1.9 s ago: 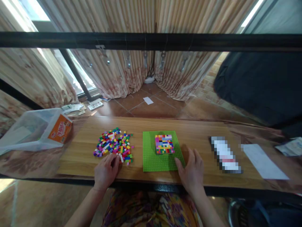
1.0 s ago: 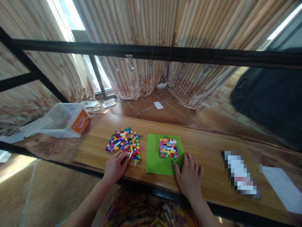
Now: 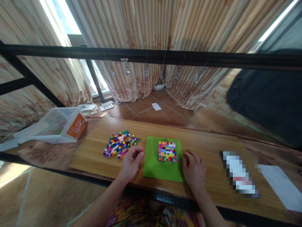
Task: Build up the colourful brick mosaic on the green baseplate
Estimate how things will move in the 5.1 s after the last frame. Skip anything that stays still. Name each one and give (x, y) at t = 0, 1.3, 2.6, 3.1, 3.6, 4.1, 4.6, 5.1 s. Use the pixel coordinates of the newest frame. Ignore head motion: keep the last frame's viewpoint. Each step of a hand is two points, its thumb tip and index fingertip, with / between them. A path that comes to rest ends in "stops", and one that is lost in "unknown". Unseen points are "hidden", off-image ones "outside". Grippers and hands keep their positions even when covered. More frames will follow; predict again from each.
small red brick: (141, 151) (157, 145) (168, 144) (166, 143) (167, 144) hidden hidden hidden
small pink brick: hidden hidden hidden hidden hidden hidden (137, 152) (151, 148)
left hand: (144, 153)/(143, 151) (157, 145)/(157, 144) (167, 145)/(169, 143) (165, 144)/(167, 140) (167, 143)/(168, 143) (167, 143)/(169, 143) (137, 152)/(141, 152) (143, 150)/(145, 152)

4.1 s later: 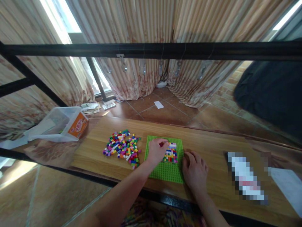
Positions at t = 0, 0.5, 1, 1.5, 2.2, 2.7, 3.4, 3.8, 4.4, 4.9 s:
small pink brick: hidden (136, 152) (150, 148) (165, 144) hidden hidden hidden hidden hidden hidden
left hand: (168, 143)/(169, 143) (137, 152)/(141, 152) (143, 149)/(145, 152) (164, 145)/(164, 146) (167, 145)/(170, 147) (163, 142)/(165, 139) (167, 142)/(169, 145) (165, 140)/(167, 140) (134, 168)/(138, 167) (132, 163)/(136, 162)

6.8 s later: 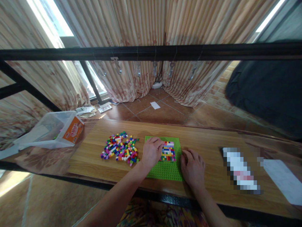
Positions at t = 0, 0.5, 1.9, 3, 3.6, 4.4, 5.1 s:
left hand: (163, 145)/(165, 146) (159, 145)/(160, 148) (162, 141)/(160, 141) (162, 142)/(163, 144) (155, 141)/(158, 145) (158, 149)/(160, 150) (155, 148)/(158, 148)

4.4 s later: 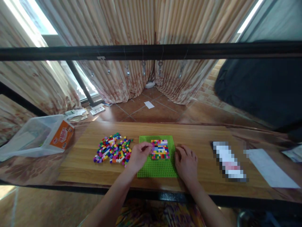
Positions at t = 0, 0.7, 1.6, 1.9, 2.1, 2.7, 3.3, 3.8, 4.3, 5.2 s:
small magenta brick: (152, 148) (150, 146) (153, 145) (154, 144) (155, 144) (156, 143) hidden hidden hidden hidden
left hand: (152, 148)/(154, 149) (149, 147)/(152, 147) (153, 148)/(154, 146) (154, 146)/(155, 146) (154, 146)/(156, 147) (154, 144)/(156, 145) (158, 143)/(161, 144) (158, 144)/(160, 146) (155, 144)/(157, 140) (156, 141)/(159, 142)

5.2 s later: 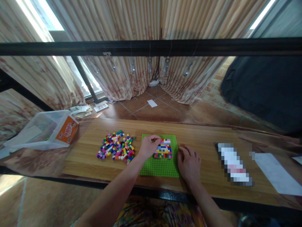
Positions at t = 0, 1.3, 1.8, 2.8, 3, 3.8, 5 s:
small yellow brick: hidden (134, 143) (150, 143) (157, 140) stops
small purple brick: hidden hidden hidden hidden hidden (126, 157) (155, 146)
left hand: (159, 140)/(162, 141) (133, 148)/(136, 148) (149, 143)/(153, 145) (155, 142)/(158, 139) (155, 142)/(158, 139) (127, 159)/(130, 157) (153, 147)/(155, 149)

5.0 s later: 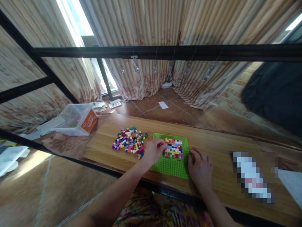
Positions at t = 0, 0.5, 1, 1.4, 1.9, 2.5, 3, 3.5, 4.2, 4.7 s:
left hand: (164, 146)/(166, 147) (166, 142)/(168, 142) (166, 144)/(167, 142) (165, 140)/(166, 138) (167, 140)/(169, 139) (167, 140)/(169, 139) (138, 159)/(140, 156) (140, 157)/(140, 160) (131, 151)/(134, 147) (132, 148)/(135, 145)

